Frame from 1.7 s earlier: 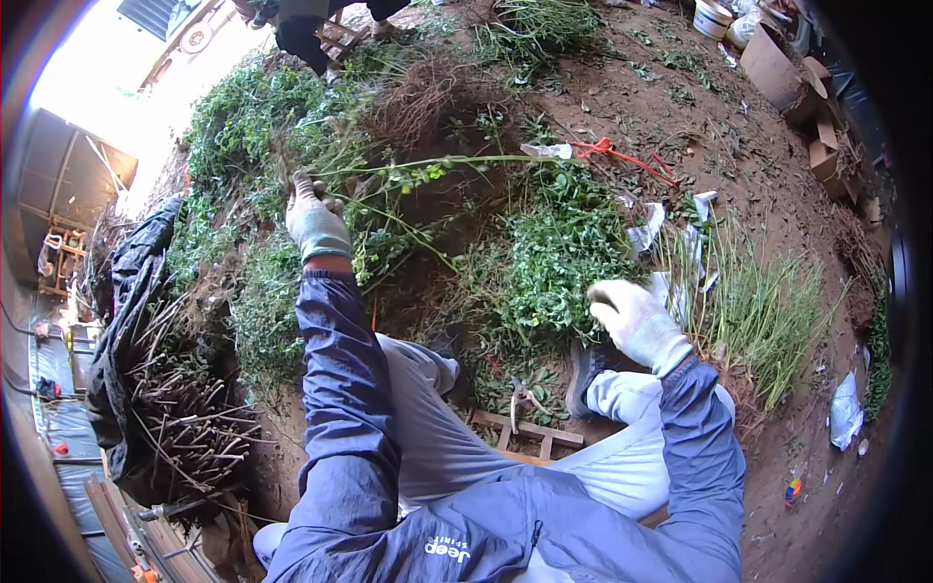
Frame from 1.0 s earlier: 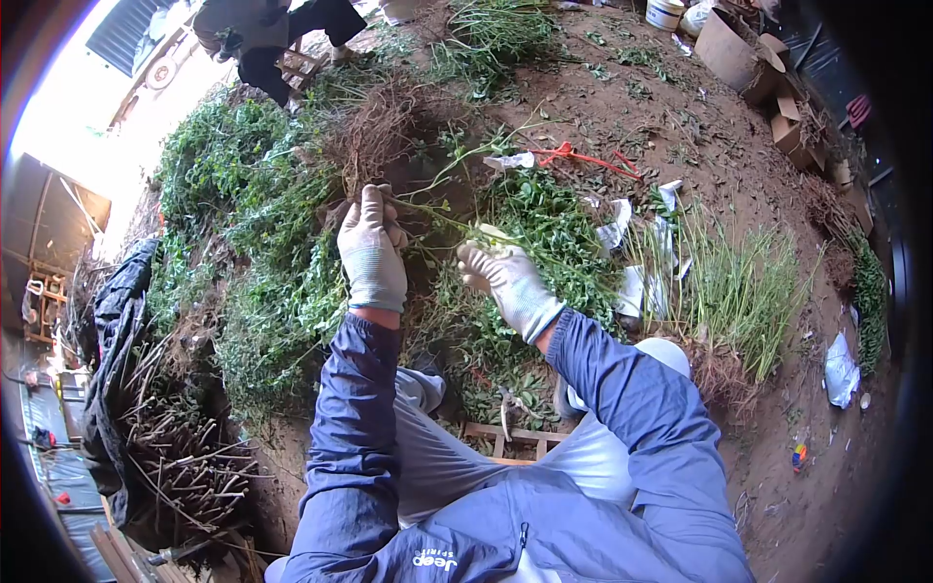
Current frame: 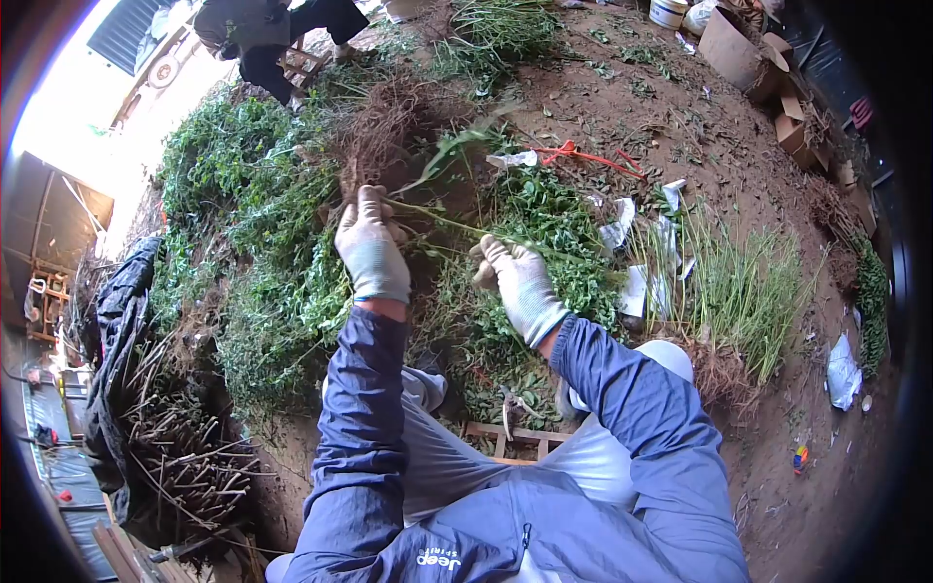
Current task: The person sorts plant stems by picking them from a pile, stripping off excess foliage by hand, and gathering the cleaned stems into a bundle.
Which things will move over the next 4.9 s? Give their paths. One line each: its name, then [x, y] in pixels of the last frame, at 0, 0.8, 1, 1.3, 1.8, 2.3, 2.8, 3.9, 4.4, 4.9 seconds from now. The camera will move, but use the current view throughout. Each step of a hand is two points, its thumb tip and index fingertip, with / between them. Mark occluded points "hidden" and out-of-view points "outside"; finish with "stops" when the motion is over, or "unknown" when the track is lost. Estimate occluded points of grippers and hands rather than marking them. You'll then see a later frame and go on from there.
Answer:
thin branched plant stem: [434, 217] [413, 215] [416, 216] [389, 212] [371, 206] [404, 180] [545, 217] hidden hidden hidden
left hand: [361, 190]/[377, 191] [333, 194]/[352, 194] [335, 194]/[354, 195] [296, 200]/[314, 197] [281, 205]/[298, 203] [358, 189]/[357, 175] [491, 231]/[500, 186] [502, 261]/[504, 239] [581, 426]/[574, 382] [631, 495]/[633, 461]
right hand: [489, 236]/[475, 254] [466, 258]/[466, 242] [473, 252]/[466, 265] [501, 272]/[497, 268] [515, 264]/[509, 280] [513, 245]/[518, 212] [580, 213]/[567, 210] [715, 391]/[703, 395] [700, 260]/[695, 255] [547, 320]/[554, 308]

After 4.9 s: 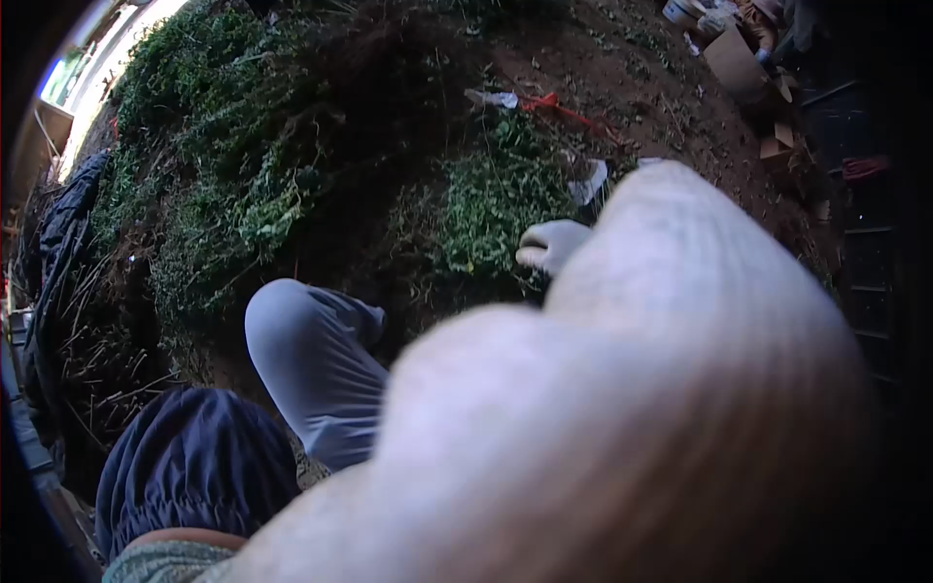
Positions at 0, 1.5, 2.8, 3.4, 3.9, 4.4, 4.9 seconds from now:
leafy plant bunch with roots: hidden [252, 111] [216, 130] [114, 163] [262, 79] [450, 56] [452, 22]
left hand: [653, 452]/[659, 407] [331, 113]/[322, 113] [282, 103]/[280, 101] [217, 77]/[221, 76] [382, 77]/[383, 79] [540, 146]/[543, 145] [531, 175]/[517, 155]
right hand: [519, 250]/[525, 241] [493, 256]/[508, 246] [499, 266]/[510, 256] [540, 258]/[548, 252] [551, 208]/[550, 179] [530, 181]/[534, 176] [512, 175]/[508, 168]

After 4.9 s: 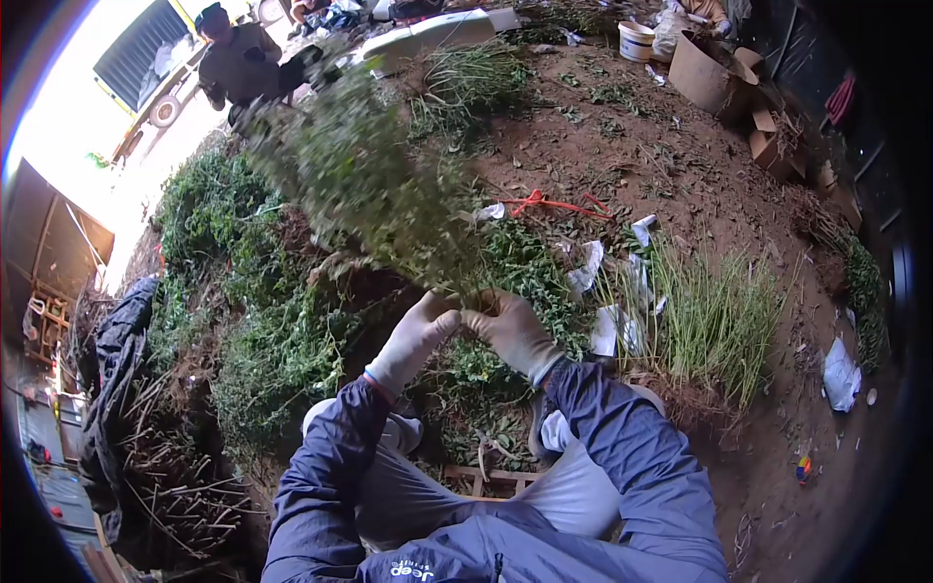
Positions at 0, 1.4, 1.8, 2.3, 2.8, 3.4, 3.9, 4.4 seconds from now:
leafy plant bunch with roots: [386, 204] [378, 213] [379, 225] [338, 230] [342, 233] [371, 224] [365, 218] [331, 232]
left hand: [464, 318]/[466, 295] [474, 332]/[477, 342] [462, 354]/[463, 360] [446, 335]/[448, 336] [446, 341]/[448, 338] [460, 345]/[463, 343] [465, 338]/[468, 336] [436, 344]/[439, 345]
right hand: [462, 315]/[463, 306] [521, 258]/[496, 280] [634, 217]/[615, 223] [508, 299]/[511, 288] [571, 219]/[551, 232] [470, 298]/[468, 317] [549, 238]/[531, 245] [578, 244]/[572, 242]

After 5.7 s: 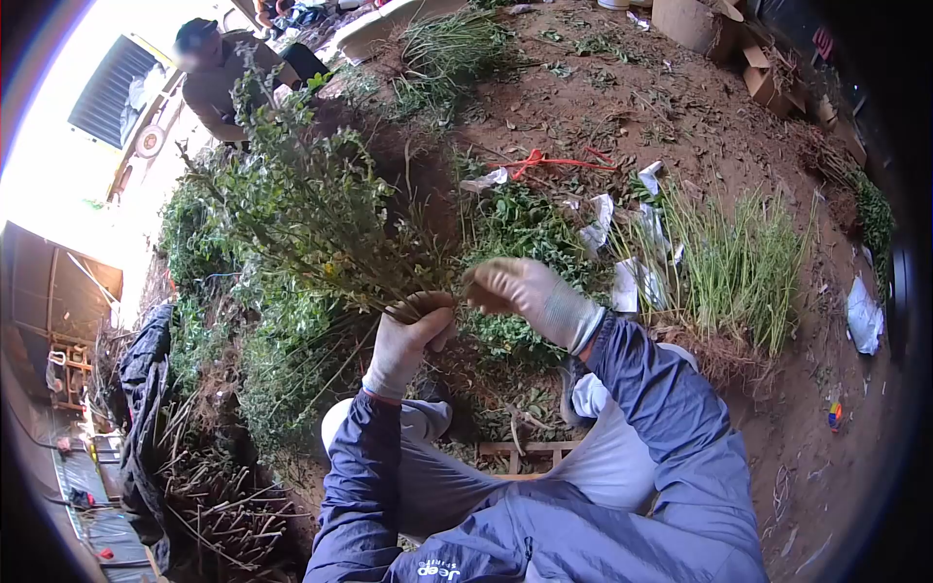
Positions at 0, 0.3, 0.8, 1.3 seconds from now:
leafy plant bunch with roots: [328, 226] [328, 222] [362, 221] [354, 218]
left hand: [445, 312]/[451, 302] [442, 318]/[451, 302] [467, 323]/[475, 315] [459, 326]/[470, 310]
right hand: [489, 256]/[471, 272] [502, 238]/[484, 248] [467, 285]/[462, 286] [622, 167]/[608, 167]

